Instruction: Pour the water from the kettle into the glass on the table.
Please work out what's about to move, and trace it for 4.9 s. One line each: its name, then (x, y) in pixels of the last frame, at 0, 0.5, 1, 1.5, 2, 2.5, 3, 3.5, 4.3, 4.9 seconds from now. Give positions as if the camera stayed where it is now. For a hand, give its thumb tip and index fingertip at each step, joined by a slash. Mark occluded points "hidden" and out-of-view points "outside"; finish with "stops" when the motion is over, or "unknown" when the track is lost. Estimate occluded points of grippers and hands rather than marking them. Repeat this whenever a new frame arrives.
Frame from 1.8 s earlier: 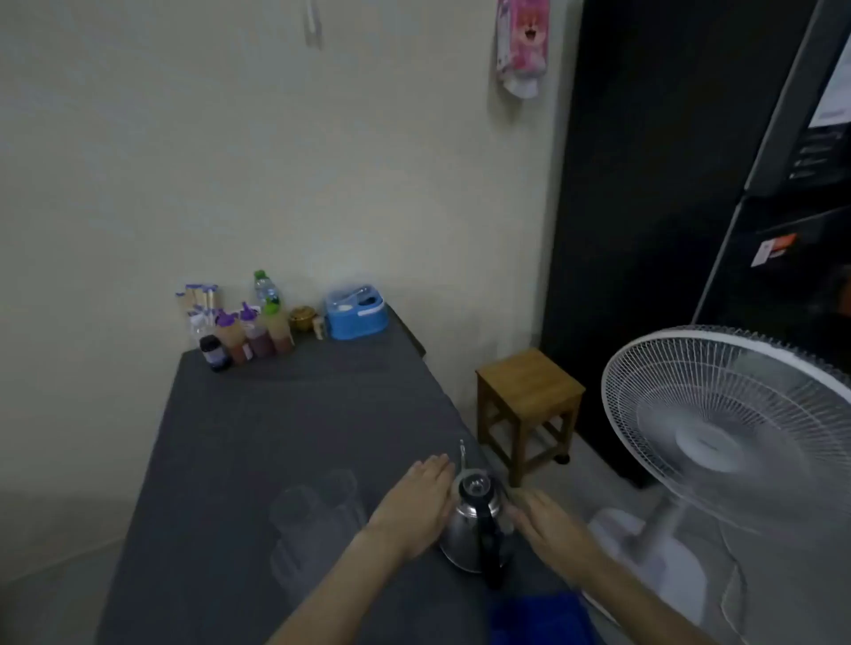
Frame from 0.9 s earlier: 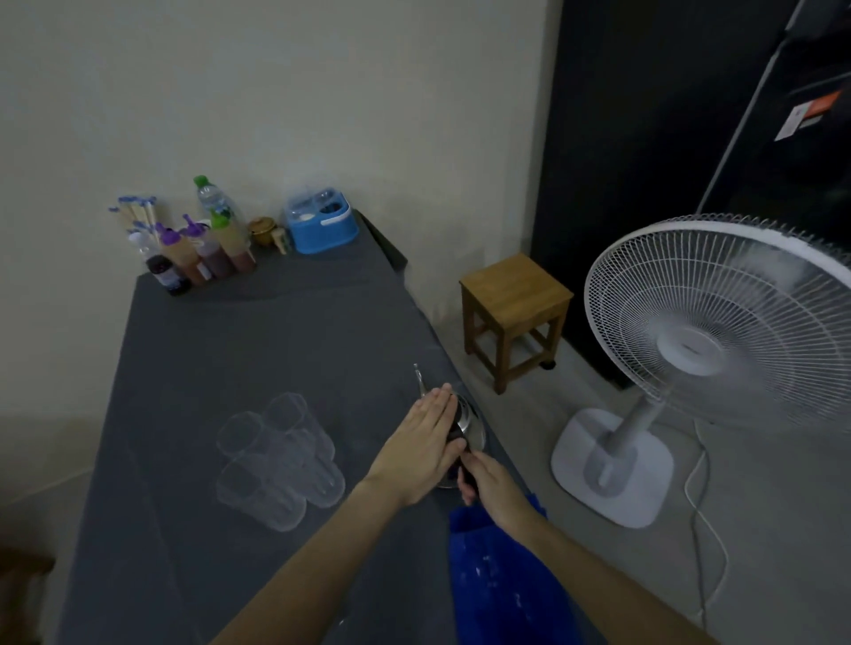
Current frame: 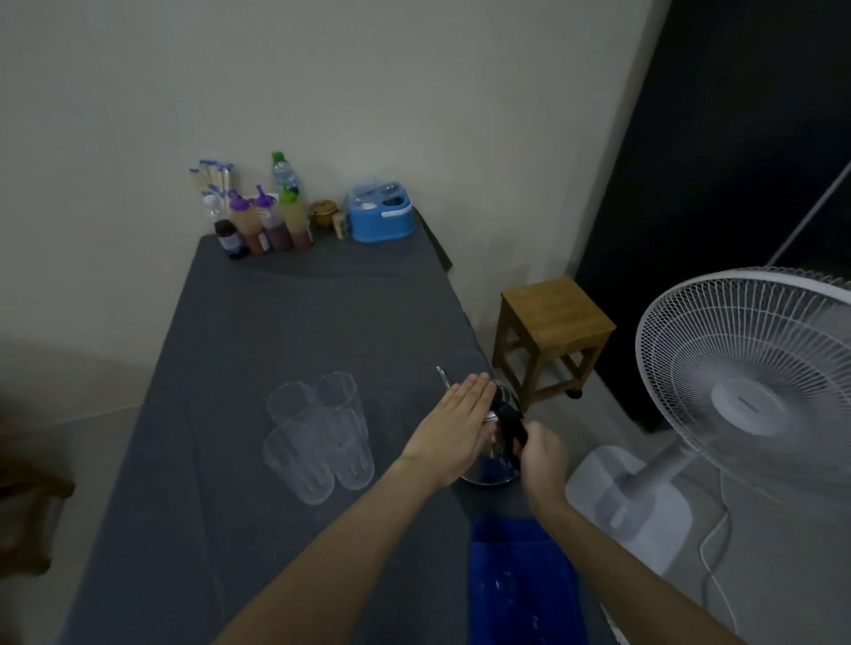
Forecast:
steel gooseneck kettle: (495, 439) (452, 449) (429, 476) (432, 476) (438, 466) (439, 463) (440, 454) (440, 450) (439, 444) (436, 443)
left hand: (492, 419)/(490, 377) (442, 418)/(436, 369) (410, 448)/(400, 394) (407, 452)/(397, 394) (408, 447)/(395, 385) (406, 448)/(392, 388) (402, 444)/(385, 384) (399, 441)/(381, 380) stops
right hand: (529, 428)/(510, 442) (488, 405)/(483, 436) (459, 419)/(457, 455) (455, 409)/(460, 450) (454, 395)/(466, 433) (449, 393)/(460, 432) (442, 383)/(459, 419) (443, 377)/(466, 411) (443, 374)/(460, 409) (438, 373)/(455, 407)

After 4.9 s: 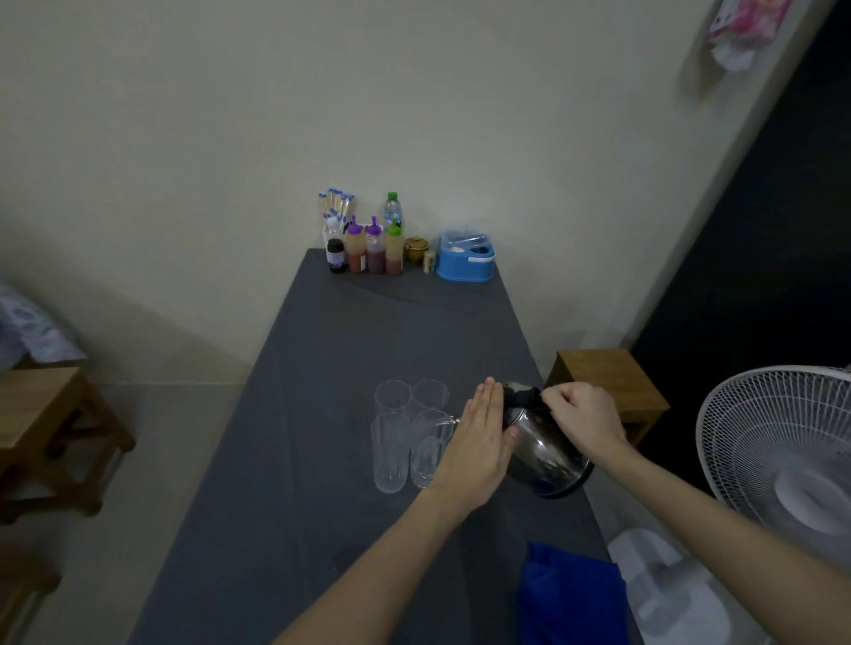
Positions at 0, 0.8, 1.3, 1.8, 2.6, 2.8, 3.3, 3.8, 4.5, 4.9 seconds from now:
steel gooseneck kettle: (543, 444) (526, 450) (498, 436) (495, 435) (495, 432) (498, 429) (500, 427) (502, 420) stops
left hand: (519, 426)/(495, 381) (513, 413)/(501, 372) (475, 410)/(459, 369) (461, 409)/(444, 372) (462, 410)/(442, 369) (463, 408)/(443, 369) (467, 409)/(446, 368) (466, 405)/(444, 364) stops
right hand: (544, 390)/(555, 422) (550, 402)/(545, 432) (507, 379)/(516, 411) (493, 374)/(507, 408) (491, 371)/(510, 405) (492, 369)/(514, 400) (495, 371)/(519, 398) (493, 364)/(518, 390) (480, 360)/(503, 386) (484, 361)/(508, 388)

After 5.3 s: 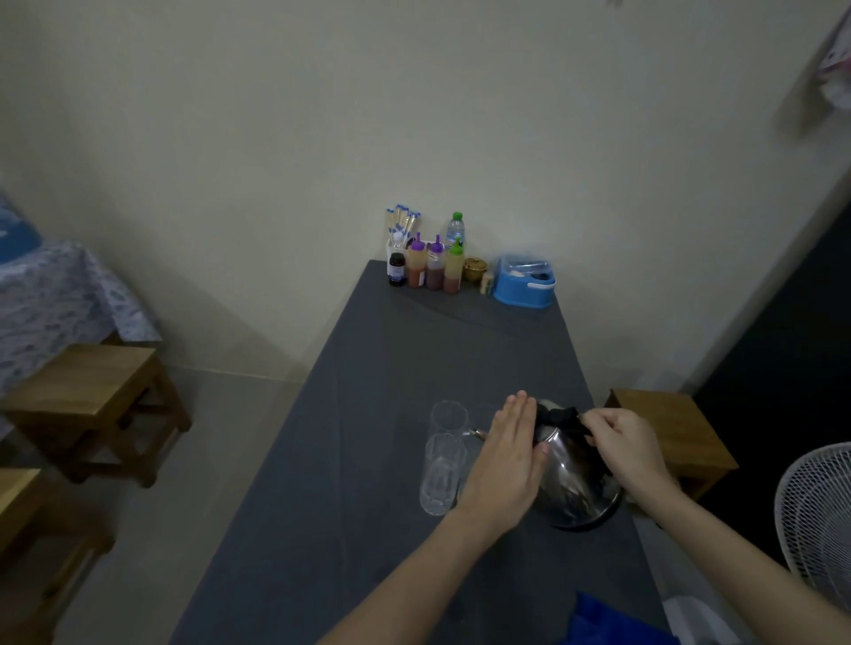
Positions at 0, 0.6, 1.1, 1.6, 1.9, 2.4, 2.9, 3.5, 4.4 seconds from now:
steel gooseneck kettle: (573, 471) (592, 454) (593, 431) (593, 423) (592, 422) (593, 421) (586, 418) (592, 419) (578, 416)
left hand: (549, 440)/(529, 395) (571, 415)/(559, 379) (556, 406)/(540, 372) (555, 402)/(535, 367) (555, 401)/(535, 368) (553, 405)/(531, 369) (545, 404)/(523, 368) (551, 402)/(531, 364) (542, 380)/(532, 347)
right hand: (581, 415)/(591, 448) (608, 406)/(608, 432) (588, 378)/(610, 404) (580, 368)/(599, 398) (581, 367)/(600, 396) (577, 369)/(600, 394) (566, 365)/(587, 391) (577, 364)/(596, 392) (586, 359)/(596, 390)

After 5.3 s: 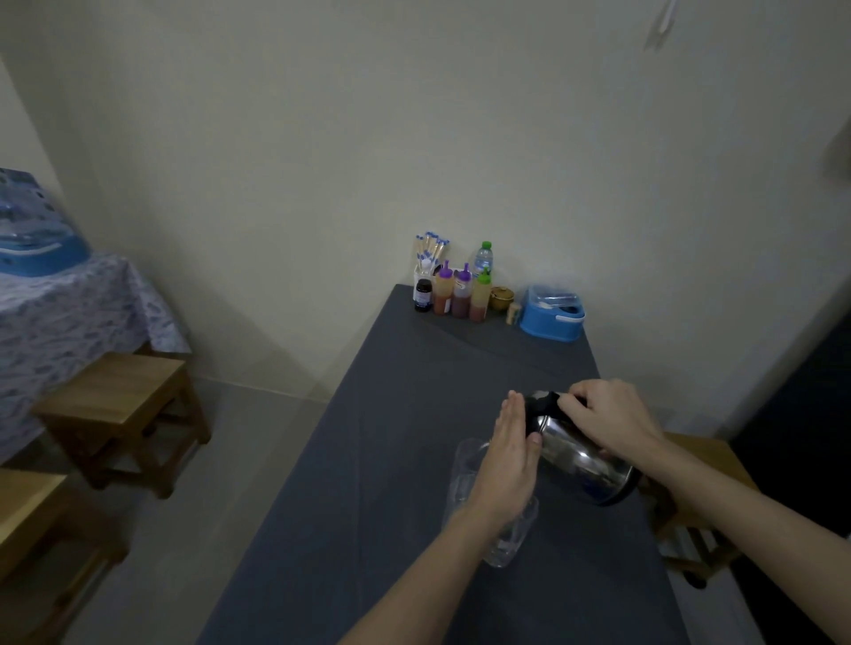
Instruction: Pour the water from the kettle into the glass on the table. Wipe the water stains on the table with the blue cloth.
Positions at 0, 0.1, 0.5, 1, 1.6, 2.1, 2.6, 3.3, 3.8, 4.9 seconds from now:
steel gooseneck kettle: (581, 451) (581, 450) (583, 447) (578, 439) (579, 435) (572, 432) (568, 435) (589, 460) (618, 514) (638, 536)
left hand: (536, 431)/(515, 393) (536, 431)/(515, 393) (539, 435)/(515, 395) (533, 432)/(509, 390) (536, 432)/(509, 390) (530, 432)/(502, 392) (524, 433)/(496, 393) (560, 423)/(549, 382) (626, 469)/(618, 435) (645, 527)/(657, 489)
right hand: (560, 391)/(576, 419) (560, 390)/(575, 418) (558, 389)/(581, 417) (552, 387)/(581, 410) (552, 386)/(580, 405) (544, 385)/(569, 405) (539, 386)/(566, 405) (602, 404)/(609, 434) (660, 478)/(649, 497) (679, 550)/(667, 567)

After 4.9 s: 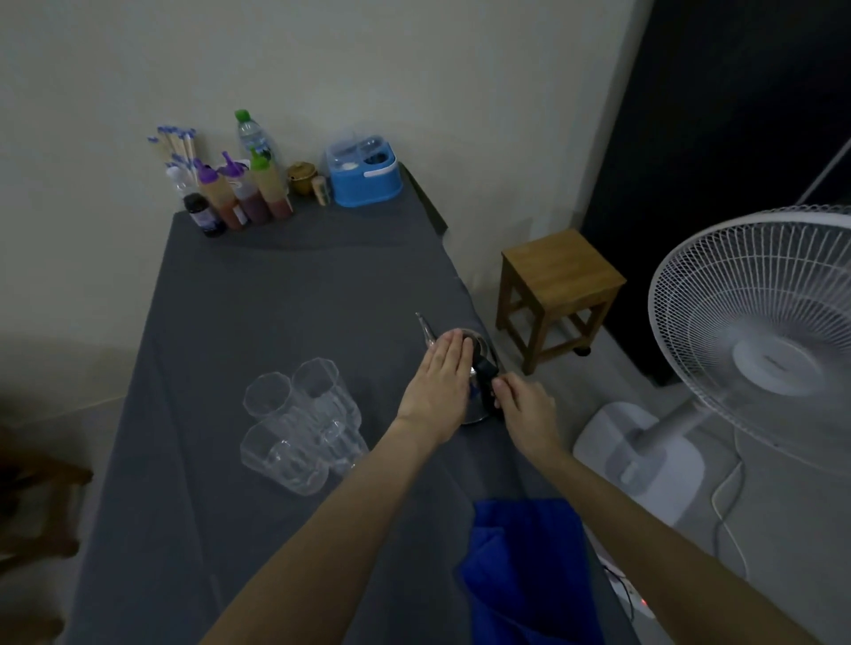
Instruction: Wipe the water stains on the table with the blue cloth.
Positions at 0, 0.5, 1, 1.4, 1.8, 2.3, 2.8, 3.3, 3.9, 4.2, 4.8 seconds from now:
blue cloth: (531, 575) (529, 627) (506, 625) (466, 641) outside (341, 608) outside outside outside outside (367, 625)
left hand: (461, 375)/(462, 332) (460, 581)/(458, 554) outside/(416, 607) outside outside outside stops
right hand: (499, 379)/(496, 398) (492, 569)/(513, 523) (494, 608)/(514, 540) (477, 595)/(486, 546) (352, 633)/(342, 574) (390, 567)/(387, 519) outside/(180, 637) (433, 613)/(415, 557) outside/(226, 604) outside/(244, 632) (438, 589)/(388, 554)

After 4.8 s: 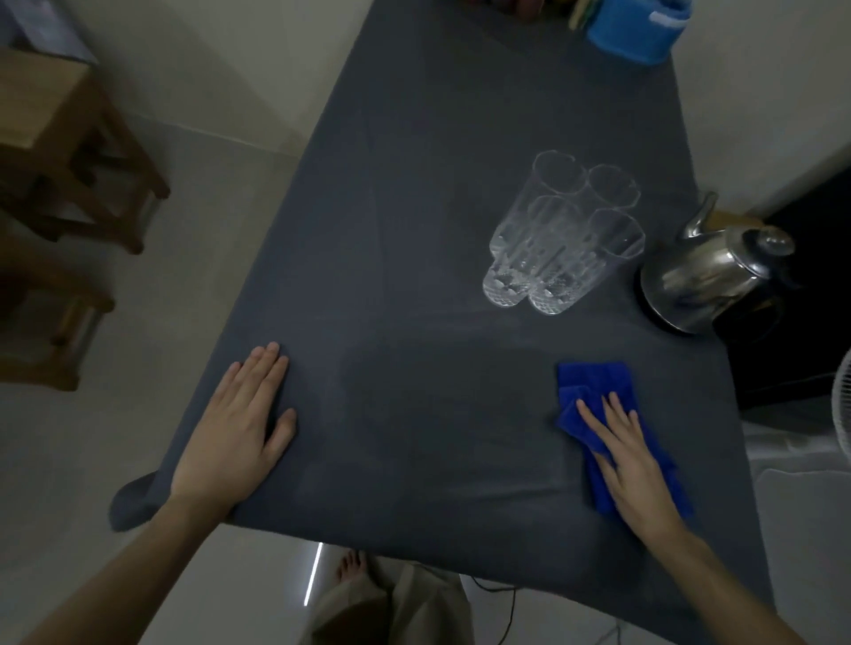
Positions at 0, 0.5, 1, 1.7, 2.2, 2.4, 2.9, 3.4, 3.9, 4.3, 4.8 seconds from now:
blue cloth: (616, 439) (374, 428) (584, 455) (405, 400) (603, 424) (540, 398) (399, 408) (585, 408) (396, 432) (558, 443) (368, 364)
left hand: (298, 406)/(284, 355) (294, 408)/(281, 356) (293, 405)/(281, 357) (289, 406)/(280, 357) (292, 405)/(282, 357) (291, 404)/(281, 357) (286, 402)/(281, 357) (284, 400)/(279, 358) (277, 397)/(278, 357) stops
right hand: (594, 451)/(580, 396) (359, 450)/(325, 401) (556, 480)/(550, 422) (402, 421)/(359, 386) (576, 419)/(587, 378) (511, 394)/(517, 354) (378, 428)/(356, 381) (565, 424)/(556, 370) (387, 469)/(348, 429) (552, 486)/(513, 421) (356, 389)/(316, 359)

